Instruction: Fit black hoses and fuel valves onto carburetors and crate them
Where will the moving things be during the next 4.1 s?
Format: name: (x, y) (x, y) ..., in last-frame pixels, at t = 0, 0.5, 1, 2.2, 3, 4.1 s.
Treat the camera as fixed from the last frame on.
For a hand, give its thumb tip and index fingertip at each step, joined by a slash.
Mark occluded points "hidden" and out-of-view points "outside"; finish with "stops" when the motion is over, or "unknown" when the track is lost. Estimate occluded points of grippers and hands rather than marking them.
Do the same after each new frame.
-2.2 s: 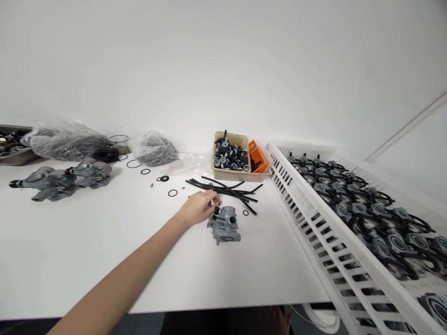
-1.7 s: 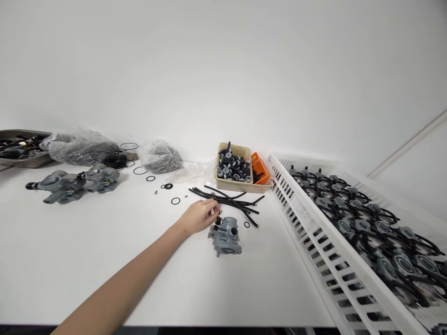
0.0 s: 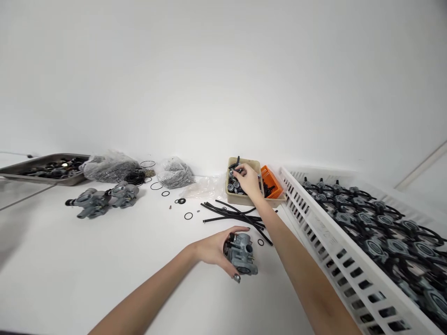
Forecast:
grey metal carburetor: (241, 253) (240, 246) (230, 237) stops
valve cap with black elbow: (236, 171) (259, 197) (248, 208) (244, 211) (241, 212) (239, 212)
left hand: (232, 287)/(249, 229) (243, 258)/(245, 232) (232, 222)/(233, 216) (231, 222)/(234, 216) (233, 223)/(234, 217) (230, 220)/(232, 217)
right hand: (234, 171)/(236, 171) (257, 199)/(259, 193) (247, 207)/(243, 205) (241, 211)/(238, 209) (237, 214)/(237, 211) (243, 218)/(237, 209)

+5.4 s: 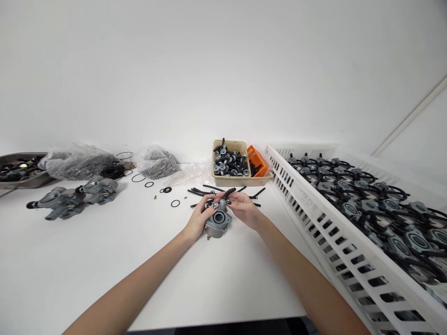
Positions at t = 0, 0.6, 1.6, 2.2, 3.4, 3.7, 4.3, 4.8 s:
right hand: (227, 203)/(218, 196) (222, 206)/(214, 198) (228, 205)/(218, 202) (224, 207)/(220, 202) (222, 212)/(215, 209) (228, 206)/(219, 205) (221, 210)/(214, 204) (228, 201)/(218, 202)

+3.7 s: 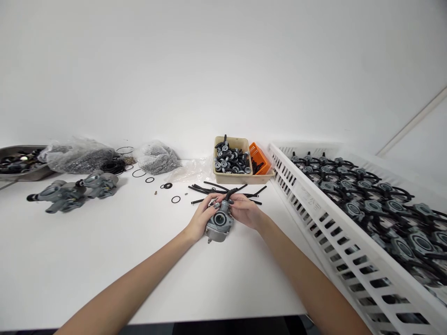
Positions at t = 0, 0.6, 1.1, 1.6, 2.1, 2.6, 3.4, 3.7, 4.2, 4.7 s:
right hand: (229, 203)/(220, 202) (222, 207)/(215, 201) (229, 198)/(218, 199) (228, 203)/(224, 201) (223, 205)/(218, 201) (228, 202)/(220, 201) (228, 195)/(223, 192) (225, 197)/(224, 193) (227, 196)/(224, 193) (233, 190)/(225, 182)

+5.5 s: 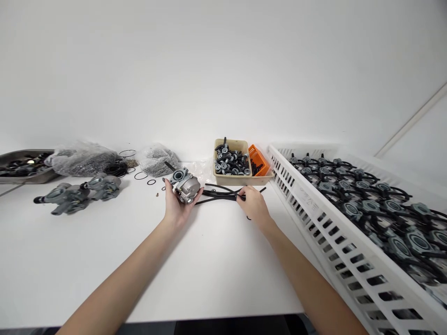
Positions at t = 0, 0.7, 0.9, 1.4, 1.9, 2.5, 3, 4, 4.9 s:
grey metal carburetor: (185, 185) (192, 189) (193, 189) (197, 189) (199, 191) stops
valve cap with black elbow: (172, 168) (181, 167) (181, 166) (186, 166) (189, 168) (187, 168) (189, 171) (185, 169) (194, 171)
black rubber hose: (227, 195) (251, 181) (249, 182) (247, 192) (250, 193) (251, 197) (258, 208) (251, 200) (248, 199)
left hand: (165, 178)/(184, 176) (180, 177)/(188, 180) (185, 178)/(189, 179) (191, 181)/(189, 179) (194, 183)/(191, 180) (192, 182)/(190, 181) (195, 185)/(191, 184) (190, 182)/(193, 183) (200, 188)/(188, 182)
right hand: (241, 196)/(239, 196) (235, 183)/(234, 177) (233, 185)/(233, 180) (218, 198)/(222, 204) (218, 194)/(224, 206) (218, 198)/(208, 194) (218, 199)/(208, 204) (221, 194)/(220, 212) (216, 199)/(208, 194)

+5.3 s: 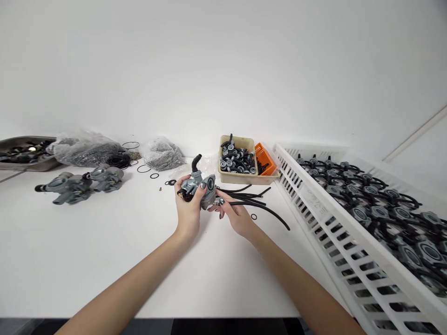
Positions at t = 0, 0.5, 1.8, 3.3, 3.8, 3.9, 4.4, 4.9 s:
grey metal carburetor: (200, 191) (198, 191) (195, 190) (208, 194) (209, 193) (209, 193) (211, 198) (217, 205)
valve cap with black elbow: (195, 166) (192, 167) (190, 166) (200, 167) (202, 166) (201, 166) (211, 170) (221, 177)
black rubber hose: (254, 204) (250, 207) (257, 211) (243, 176) (224, 178) (222, 177) (205, 169) (196, 184)
left hand: (202, 184)/(190, 178) (201, 186)/(186, 181) (201, 186)/(184, 180) (202, 181)/(205, 183) (203, 182)/(202, 181) (201, 181)/(203, 180) (190, 178)/(214, 186) (205, 185)/(217, 194)
right hand: (221, 199)/(211, 189) (218, 201)/(209, 188) (216, 198)/(204, 193) (218, 199)/(232, 195) (219, 196)/(225, 181) (218, 197)/(221, 183) (217, 209)/(222, 180) (218, 227)/(217, 184)

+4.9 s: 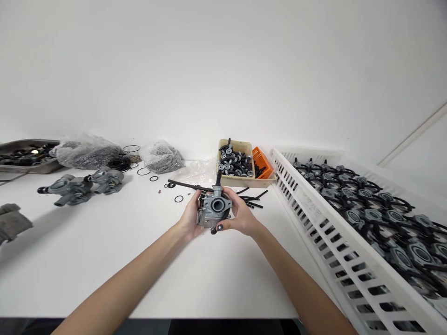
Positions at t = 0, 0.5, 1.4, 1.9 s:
grey metal carburetor: (214, 207) (218, 205) (200, 190) (201, 192)
valve cap with black elbow: (219, 181) (220, 179) (205, 169) (205, 170)
black rubber hose: (194, 187) (194, 207) (218, 195) (217, 195)
left hand: (204, 188)/(215, 196) (211, 190)/(219, 192) (211, 190)/(196, 174) (209, 187)/(196, 175)
right hand: (215, 228)/(215, 187) (224, 217)/(220, 185) (218, 206)/(216, 203) (226, 201)/(220, 202)

